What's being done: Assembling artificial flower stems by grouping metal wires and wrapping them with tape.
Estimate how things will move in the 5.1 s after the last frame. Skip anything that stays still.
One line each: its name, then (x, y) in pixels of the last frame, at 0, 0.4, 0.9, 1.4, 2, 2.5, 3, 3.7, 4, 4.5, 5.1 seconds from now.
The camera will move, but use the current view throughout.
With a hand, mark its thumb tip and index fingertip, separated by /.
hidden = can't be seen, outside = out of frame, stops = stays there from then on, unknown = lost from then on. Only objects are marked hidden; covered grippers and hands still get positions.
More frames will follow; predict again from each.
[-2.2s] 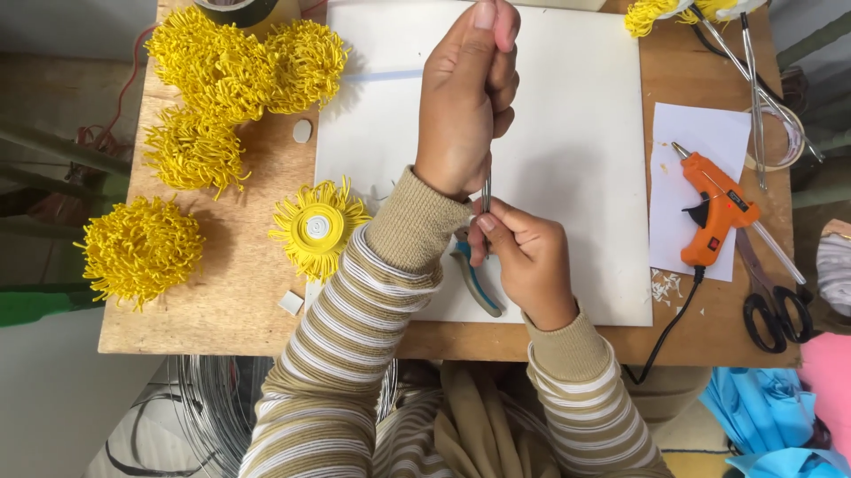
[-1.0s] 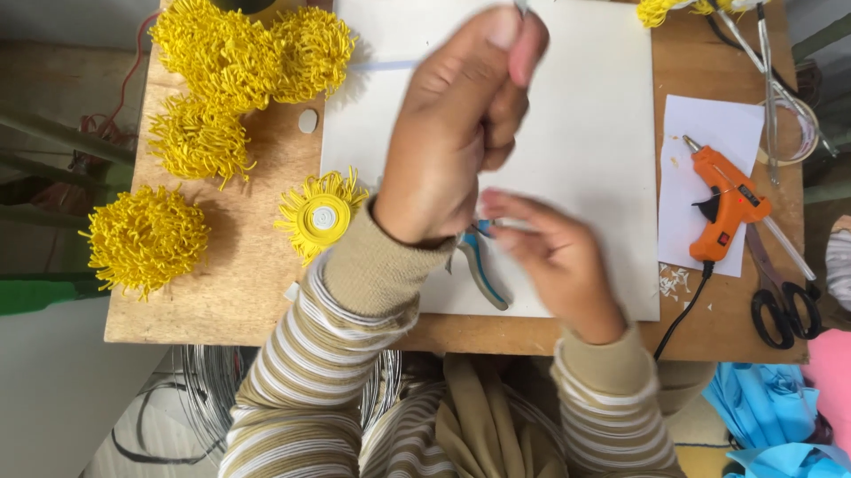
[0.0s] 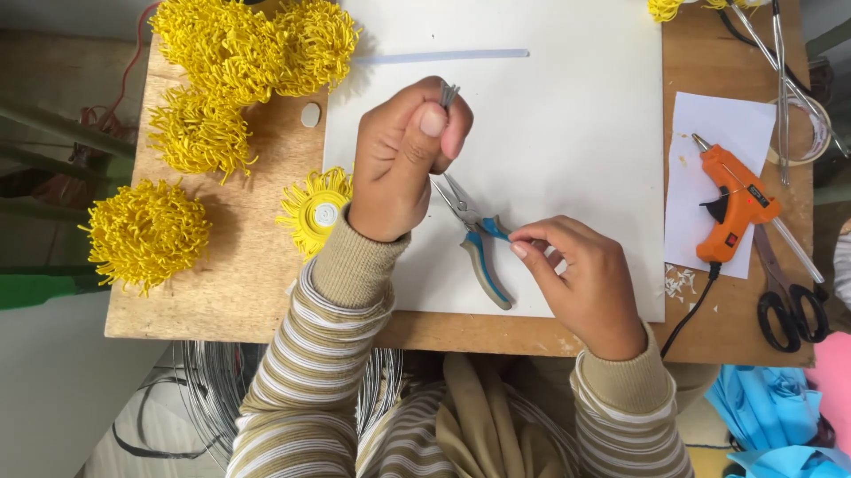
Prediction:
bundle of metal wires: (447, 98) (442, 84) (447, 63) (484, 99) (478, 114) (470, 102) (463, 87) (457, 94) (455, 115) (454, 100) (490, 112)
roll of black tape: outside outside outside outside outside outside (495, 75) (518, 95) (520, 103) (522, 131) (545, 151)
left hand: (438, 106)/(451, 154) (429, 98)/(445, 146) (421, 81)/(442, 129) (458, 114)/(484, 149) (451, 114)/(479, 157) (441, 105)/(468, 152) (440, 102)/(461, 150) (444, 105)/(461, 153) (504, 133)/(503, 60) (513, 106)/(508, 70) (535, 122)/(542, 92)
right hand: (519, 241)/(512, 240) (437, 201)/(431, 199) (441, 193)/(455, 205) (461, 69)/(450, 65) outside outside (552, 91)/(529, 98) (546, 105)/(574, 66) (544, 131)/(595, 76) (573, 149)/(571, 137) (604, 164)/(589, 179)

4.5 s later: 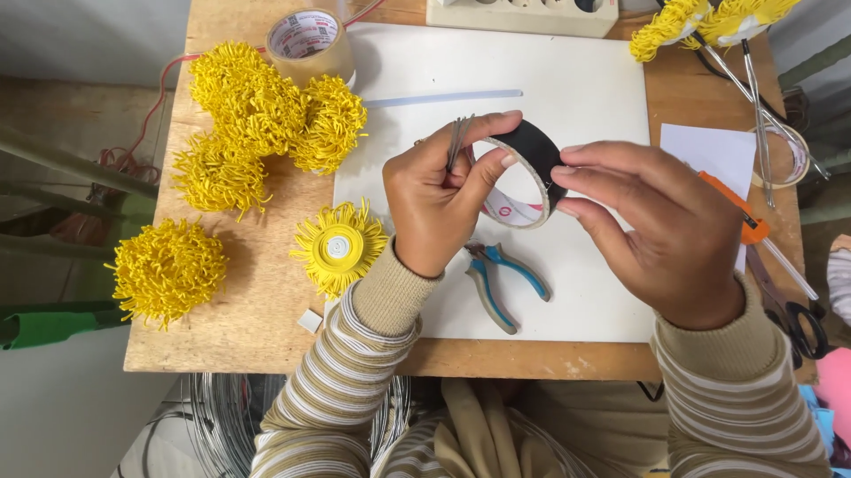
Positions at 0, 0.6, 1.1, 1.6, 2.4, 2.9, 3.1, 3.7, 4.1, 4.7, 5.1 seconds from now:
bundle of metal wires: (456, 143) (488, 153) (488, 158) (491, 153) (517, 178) (519, 194) (482, 164) (481, 146) (449, 140) (463, 135) (461, 146)
roll of black tape: (519, 174) (544, 187) (543, 197) (548, 154) (548, 147) (569, 185) (554, 143) (566, 127) (573, 98) (544, 115) (544, 115)
piece of black tape: hidden hidden hidden hidden hidden hidden hidden (625, 39) (568, 48) (481, 60) (478, 84)
left hand: (509, 148)/(504, 117) (530, 161)/(534, 135) (530, 163)/(537, 140) (551, 195)/(536, 151) (547, 185)/(498, 211) (561, 209)/(513, 228) (530, 175)/(504, 200) (501, 182)/(519, 104) (437, 152)/(452, 195) (449, 148)/(459, 189) (442, 160)/(450, 201)
right hand: (565, 185)/(563, 175) (594, 198)/(582, 211) (591, 246)/(584, 267) (564, 170)/(614, 159) (580, 169)/(566, 176) (617, 221)/(617, 231) (793, 217)/(776, 213) (624, 150)/(634, 30) (577, 136)/(570, 78) (482, 145)/(508, 47) (458, 150)/(496, 70)

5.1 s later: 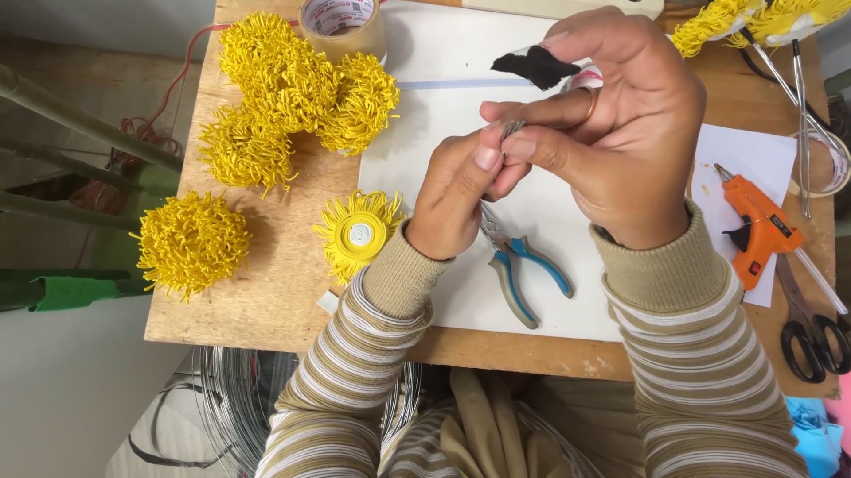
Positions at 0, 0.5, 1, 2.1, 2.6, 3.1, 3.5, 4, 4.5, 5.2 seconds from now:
bundle of metal wires: (511, 131) (472, 112) (492, 99) (505, 102) (497, 115) (486, 111) (502, 112) (510, 104) (505, 108) (509, 98)
piece of black tape: (535, 66) hidden hidden hidden hidden hidden (530, 141) (505, 131) (500, 157) (502, 123)
left hand: (493, 144)/(491, 189) (461, 120)/(486, 168) (478, 113)/(503, 160) (498, 112)/(521, 155) (488, 127)/(518, 157) (475, 124)/(504, 157) (489, 133)/(503, 168) (492, 142)/(494, 168) (490, 131)/(505, 159) (493, 134)/(502, 163)
right hand: (504, 135)/(557, 52) (469, 208)/(468, 157) (469, 200)/(470, 194) (466, 208)/(466, 198) (463, 205)/(467, 194) (483, 178)/(482, 141) (530, 148)/(543, 122) (501, 132)/(523, 124) (482, 175)/(515, 150) (497, 119)/(614, 66)

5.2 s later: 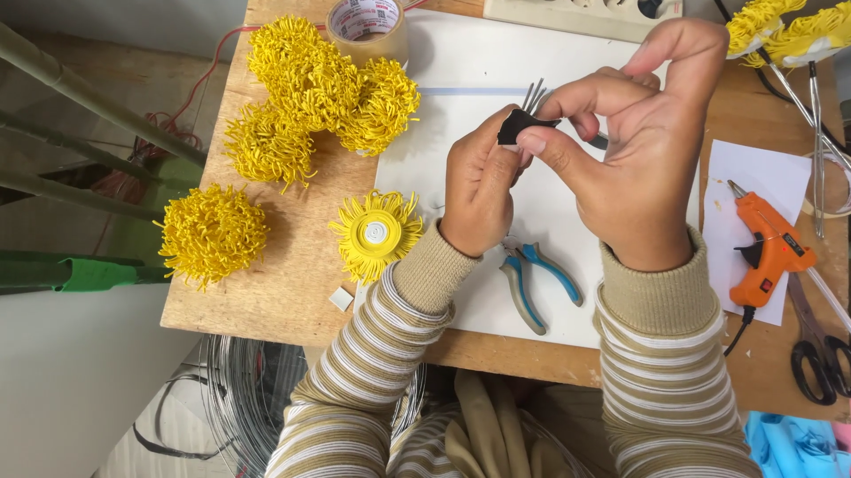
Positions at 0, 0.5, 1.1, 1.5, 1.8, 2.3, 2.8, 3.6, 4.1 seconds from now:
bundle of metal wires: (531, 104) (533, 102) (532, 103) (529, 107) (528, 107) (525, 106) (519, 122) (534, 122) (543, 122)
piece of black tape: (524, 126) (526, 122) (522, 123) (523, 125) (524, 124) (529, 119) (528, 130) (533, 134) (541, 130)
left hand: (514, 137)/(521, 166) (516, 138)/(547, 139) (511, 146)/(552, 126) (511, 141)/(525, 168) (508, 144)/(520, 171) (500, 131)/(521, 170) (496, 124)/(534, 179) (511, 130)/(508, 130) (522, 136)/(520, 136)
right hand: (519, 123)/(636, 75) (528, 120)/(629, 65) (525, 112)/(624, 83) (531, 122)/(622, 109) (524, 118)/(623, 96) (519, 116)/(554, 65) (506, 134)/(498, 94) (527, 129)/(549, 120) (548, 127)/(556, 114)

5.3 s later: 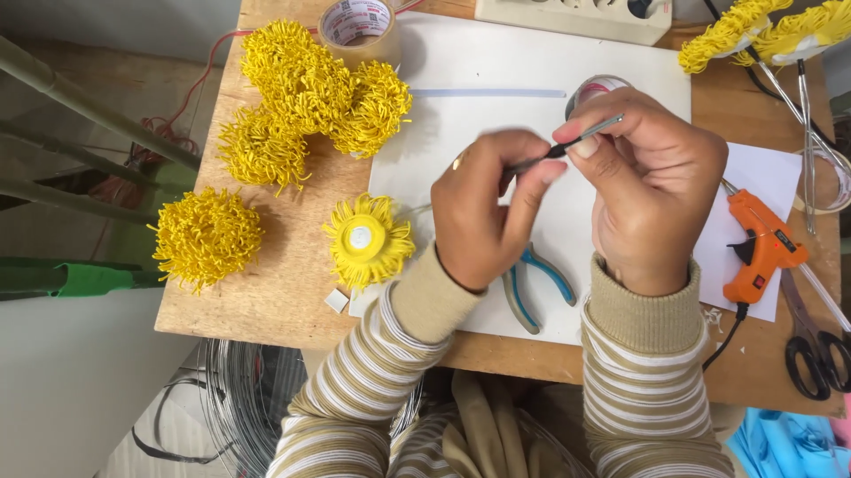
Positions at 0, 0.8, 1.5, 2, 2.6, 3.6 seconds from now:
bundle of metal wires: (545, 155) (603, 151) (599, 229) (596, 144) (596, 149) (572, 162)
piece of black tape: (556, 151) (603, 149) (607, 221) (607, 125) (601, 133) hidden
left hand: (549, 159)/(537, 151) (578, 158)/(584, 180) (583, 228)/(571, 273) (588, 149)/(571, 198) (580, 160)/(570, 199) (560, 165)/(564, 205)
right hand: (575, 128)/(564, 137) (609, 135)/(611, 126) (625, 202)/(604, 194) (611, 115)/(608, 111) (612, 122)/(592, 127) (584, 121)/(564, 124)

